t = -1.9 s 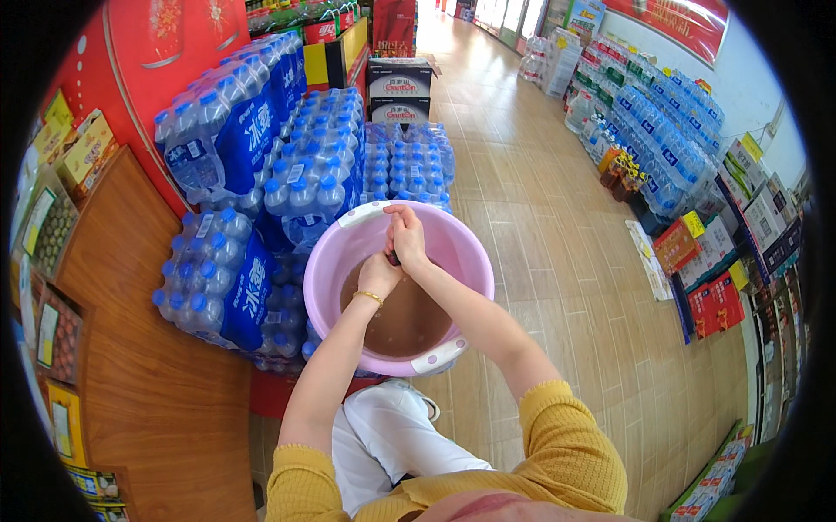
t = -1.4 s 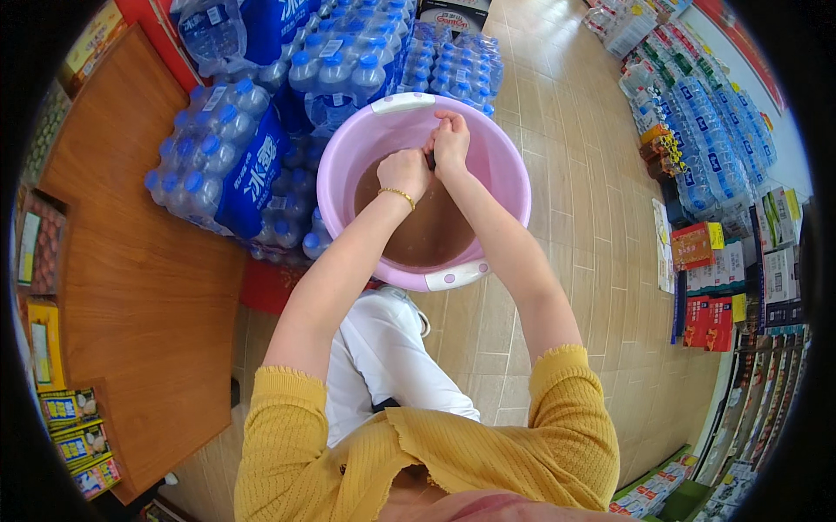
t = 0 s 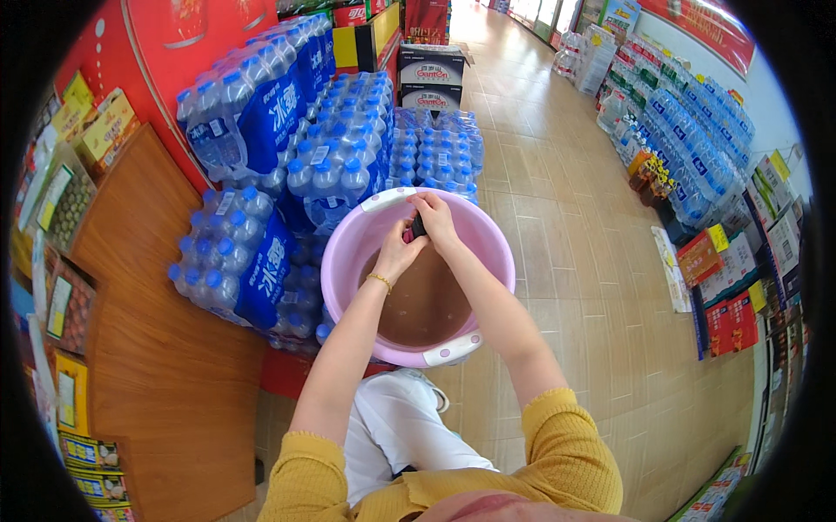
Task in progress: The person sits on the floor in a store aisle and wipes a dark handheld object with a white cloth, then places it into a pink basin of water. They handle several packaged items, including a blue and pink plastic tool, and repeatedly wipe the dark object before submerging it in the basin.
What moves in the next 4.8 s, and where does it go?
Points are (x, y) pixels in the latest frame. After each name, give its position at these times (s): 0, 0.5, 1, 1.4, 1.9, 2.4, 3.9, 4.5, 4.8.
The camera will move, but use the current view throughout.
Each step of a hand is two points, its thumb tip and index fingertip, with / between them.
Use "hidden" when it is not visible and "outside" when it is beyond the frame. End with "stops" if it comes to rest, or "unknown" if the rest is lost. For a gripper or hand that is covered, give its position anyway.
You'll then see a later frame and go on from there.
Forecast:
black and maroon cloth: (415, 228) (403, 234) (417, 243) (412, 242) hidden hidden (415, 219) (407, 205) (411, 206)
left hand: (425, 237)/(417, 226) (394, 221)/(418, 231) (421, 244)/(425, 254) (427, 254)/(416, 260) (408, 253)/(401, 254) (410, 254)/(405, 252) (417, 232)/(403, 221) (410, 218)/(391, 208) (415, 221)/(398, 204)
right hand: (415, 198)/(408, 200) (400, 205)/(393, 179) (411, 192)/(393, 184) (405, 199)/(393, 198) (401, 203)/(393, 203) (404, 211)/(399, 209) (417, 196)/(418, 194) (399, 203)/(411, 182) (407, 204)/(412, 184)

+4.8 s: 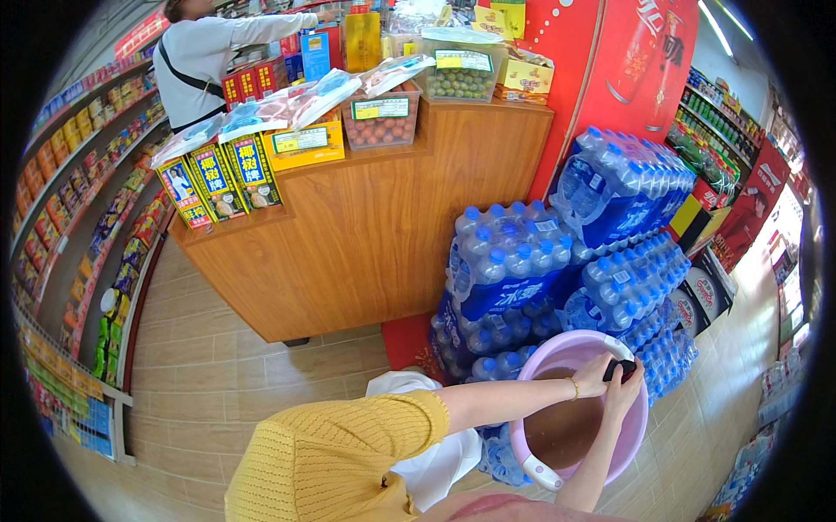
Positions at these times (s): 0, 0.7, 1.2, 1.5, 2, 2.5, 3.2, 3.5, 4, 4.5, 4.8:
black and maroon cloth: (620, 371) (619, 369) (623, 364) (611, 343) (611, 345) (611, 351) (615, 355) stops
left hand: (611, 382)/(616, 360) (612, 384)/(616, 360) (607, 370)/(604, 361) (609, 344)/(601, 354) (600, 355)/(610, 351) (606, 363)/(603, 343) (614, 349)/(610, 349) (612, 342)/(608, 350) (611, 342)/(603, 356) (612, 346)/(605, 353) (603, 363)/(608, 347)
right hand: (620, 367)/(636, 358) (625, 378)/(636, 355) (627, 371)/(642, 354) (616, 365)/(628, 354) (600, 371)/(620, 352) (616, 363)/(632, 347) (631, 363)/(636, 359) stops

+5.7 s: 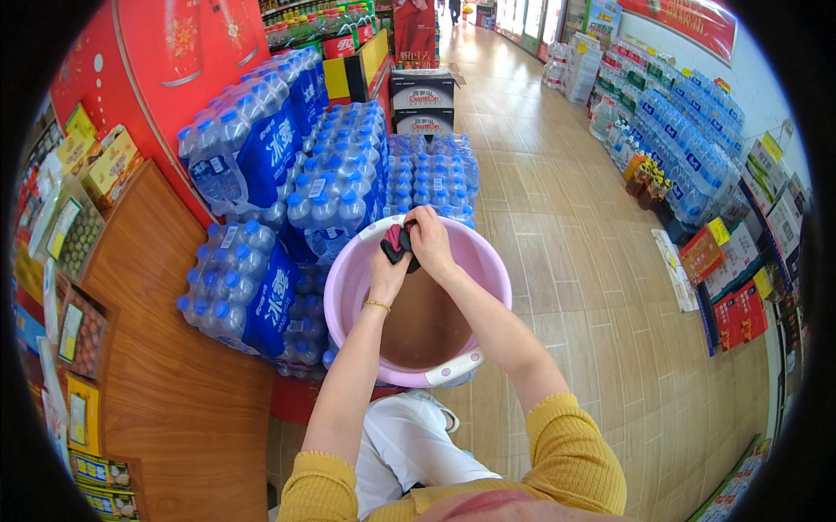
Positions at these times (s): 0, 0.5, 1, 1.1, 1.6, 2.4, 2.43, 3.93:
black and maroon cloth: (400, 244) (390, 241) (385, 240) (389, 240) (410, 226) (434, 219) (434, 219) (400, 245)
left hand: (410, 250)/(396, 234) (375, 233)/(385, 238) (371, 232)/(383, 230) (378, 231)/(384, 227) (398, 242)/(385, 234) (404, 241)/(409, 246) (407, 242)/(412, 248) (407, 265)/(417, 254)
right hand: (418, 225)/(412, 220) (401, 225)/(403, 216) (399, 231)/(403, 224) (406, 227)/(410, 223) (446, 200)/(449, 198) (483, 193)/(480, 192) (483, 193)/(480, 192) (398, 229)/(389, 222)

